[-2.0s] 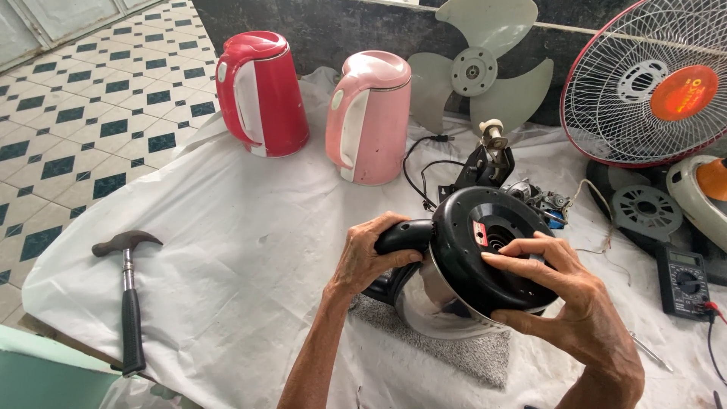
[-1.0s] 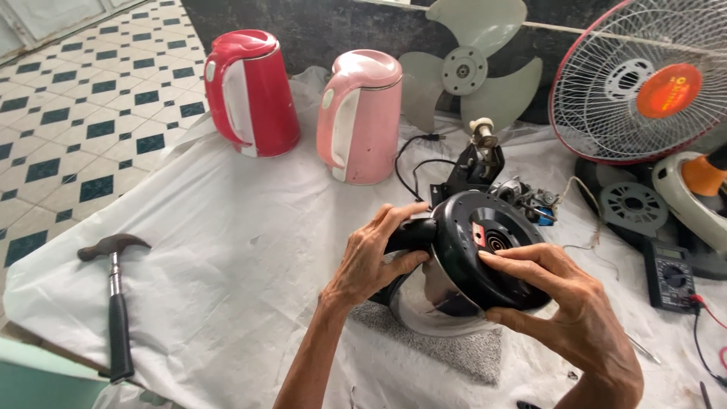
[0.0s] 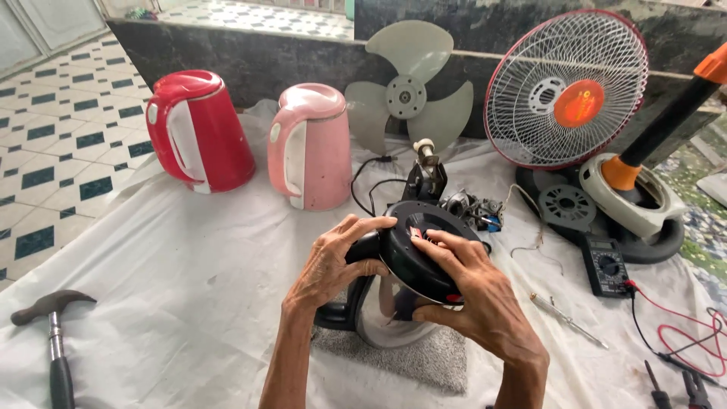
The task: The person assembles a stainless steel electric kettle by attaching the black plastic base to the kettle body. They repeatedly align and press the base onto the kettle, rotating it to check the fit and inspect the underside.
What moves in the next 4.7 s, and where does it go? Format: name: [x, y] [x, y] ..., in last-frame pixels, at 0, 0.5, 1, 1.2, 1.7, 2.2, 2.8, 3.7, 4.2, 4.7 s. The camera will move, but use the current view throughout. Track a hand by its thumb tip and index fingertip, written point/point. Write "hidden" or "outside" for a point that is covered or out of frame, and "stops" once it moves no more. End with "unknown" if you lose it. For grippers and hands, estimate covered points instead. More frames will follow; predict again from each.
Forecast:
stainless steel kettle body with black handle: [386, 301] [386, 300] [379, 314] [387, 320] [379, 318] [380, 322] [387, 320] [383, 304] [378, 282] [386, 270]
round black plastic kettle base: [432, 250] [436, 247] [421, 255] [407, 254] [398, 251] [391, 253] [400, 253] [436, 269] [433, 273] [436, 300]
left hand: [392, 268]/[393, 222] [391, 267]/[392, 219] [380, 252]/[385, 221] [366, 247]/[372, 215] [357, 237]/[365, 211] [330, 223]/[361, 207] [363, 239]/[375, 223] [367, 242]/[367, 227] [392, 270]/[377, 234] [409, 308]/[401, 272]
right hand: [416, 313]/[418, 239] [409, 306]/[414, 233] [390, 325]/[406, 242] [472, 261]/[472, 213] [431, 296]/[422, 244] [443, 281]/[433, 250] [430, 316]/[422, 244] [441, 330]/[426, 270] [435, 325]/[439, 238] [433, 316]/[431, 247]

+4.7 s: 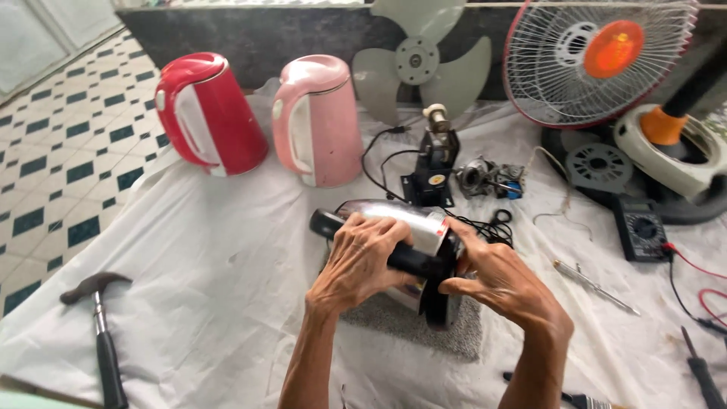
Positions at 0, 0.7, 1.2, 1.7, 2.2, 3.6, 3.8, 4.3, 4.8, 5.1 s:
stainless steel kettle body with black handle: [392, 244] [395, 246] [396, 242] [396, 239] [396, 239] [402, 251] [402, 256] [389, 269] [387, 274] [379, 282]
round black plastic kettle base: [445, 273] [452, 273] [456, 266] [455, 266] [450, 262] [457, 267] [456, 270] [452, 285] [451, 292] [450, 297]
left hand: [418, 281]/[408, 246] [424, 285]/[421, 251] [416, 276]/[416, 244] [411, 269]/[412, 240] [413, 271]/[413, 241] [441, 290]/[430, 264] [431, 275]/[424, 246] [422, 289]/[416, 250] [437, 313]/[431, 248] [455, 332]/[427, 252]
right hand: [442, 289]/[440, 219] [431, 318]/[463, 274] [442, 307]/[470, 277] [431, 307]/[464, 276] [429, 306]/[459, 269] [441, 312]/[466, 270] [441, 320]/[468, 272] [446, 322]/[471, 270] [441, 333]/[468, 278] [442, 345]/[465, 282]

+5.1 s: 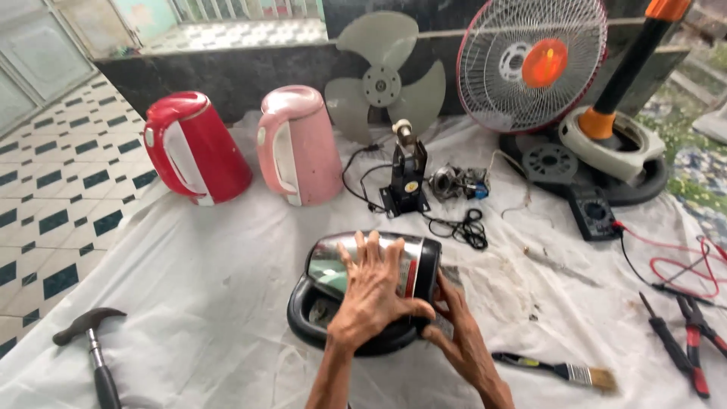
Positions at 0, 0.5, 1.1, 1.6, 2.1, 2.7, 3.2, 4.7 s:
stainless steel kettle body with black handle: [363, 276] [363, 278] [364, 284] [364, 283] [362, 286] [358, 285] [358, 286] [370, 263]
left hand: [435, 312]/[403, 244] [434, 316]/[399, 253] [433, 319]/[399, 257] [432, 319]/[397, 258] [430, 318]/[396, 258] [430, 321]/[395, 259] [430, 321]/[394, 258] [416, 291]/[407, 244]
right hand: [424, 323]/[439, 268] [420, 333]/[438, 277] [423, 339]/[437, 291] [421, 339]/[437, 293] [420, 340]/[436, 292] [419, 341]/[435, 293] [417, 340]/[434, 292] [409, 336]/[433, 290]

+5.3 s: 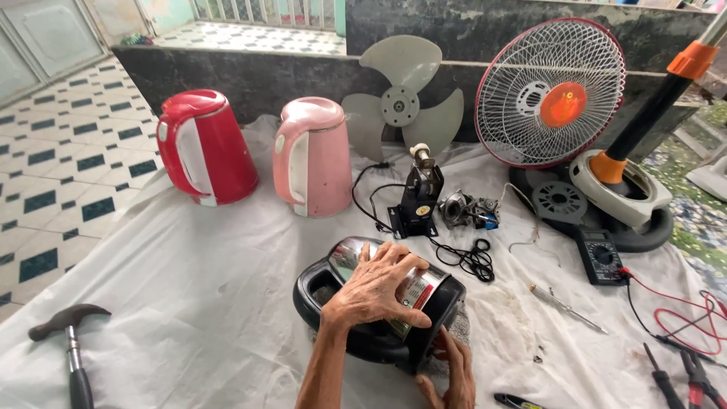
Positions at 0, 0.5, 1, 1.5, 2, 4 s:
round black plastic kettle base: [436, 318] [436, 316] [442, 316] [443, 305] [445, 298] [464, 316]
left hand: [430, 324]/[424, 272] [429, 322]/[426, 270] [432, 309]/[414, 280] [425, 332]/[399, 311] [423, 344]/[408, 314] [444, 325]/[414, 305]
right hand: [416, 376]/[444, 328] [410, 373]/[442, 333] [404, 370]/[452, 323] [419, 356]/[453, 314] [420, 342]/[452, 309] [445, 363]/[462, 322]

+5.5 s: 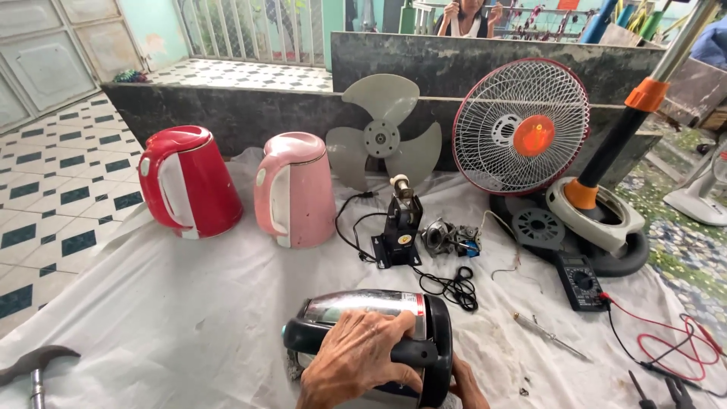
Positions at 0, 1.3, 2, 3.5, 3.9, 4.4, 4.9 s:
round black plastic kettle base: [438, 350] [437, 353] [435, 350] [445, 348] [440, 350] [440, 348] [468, 339]
left hand: [425, 386]/[398, 343] [418, 375]/[398, 344] [421, 377]/[402, 343] [417, 376]/[401, 341] [417, 378]/[401, 340] [416, 371]/[399, 340] [406, 369]/[391, 337]
right hand: [425, 400]/[448, 344] [418, 408]/[450, 344] [425, 400]/[446, 343] [443, 385]/[455, 343] [425, 402]/[449, 342] [421, 398]/[448, 340] [440, 392]/[480, 338]

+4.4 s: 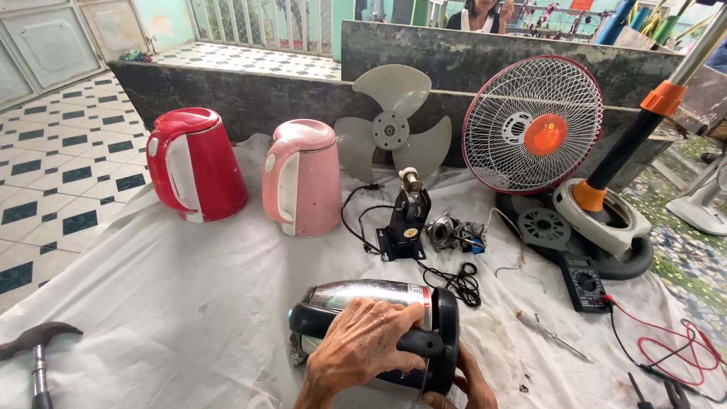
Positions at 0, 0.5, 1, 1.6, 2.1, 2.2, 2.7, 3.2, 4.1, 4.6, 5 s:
stainless steel kettle body with black handle: [369, 323] [364, 324] [362, 320] [360, 319] [352, 315] [352, 311] [351, 313] [348, 308] [347, 309] [348, 308] [360, 306]
round black plastic kettle base: [444, 341] [472, 333] [445, 338] [425, 320] [416, 309] [413, 307] [410, 311] [417, 309] [407, 312] [405, 310] [427, 313]
left hand: [423, 362]/[406, 331] [414, 359]/[399, 328] [400, 350]/[391, 320] [375, 338]/[371, 309] [361, 331]/[360, 308] [360, 329]/[358, 306] [363, 329]/[358, 305] [359, 325]/[355, 299] [360, 321]/[356, 300] [367, 322]/[358, 297] [402, 335]/[391, 312]
right hand: [423, 389]/[452, 333] [442, 385]/[484, 333] [421, 392]/[458, 330] [404, 374]/[438, 311] [395, 360]/[428, 294] [393, 357]/[424, 291] [394, 357]/[418, 294] [411, 353]/[428, 294] [399, 358]/[413, 293] [405, 356]/[415, 294] [424, 365]/[441, 309]

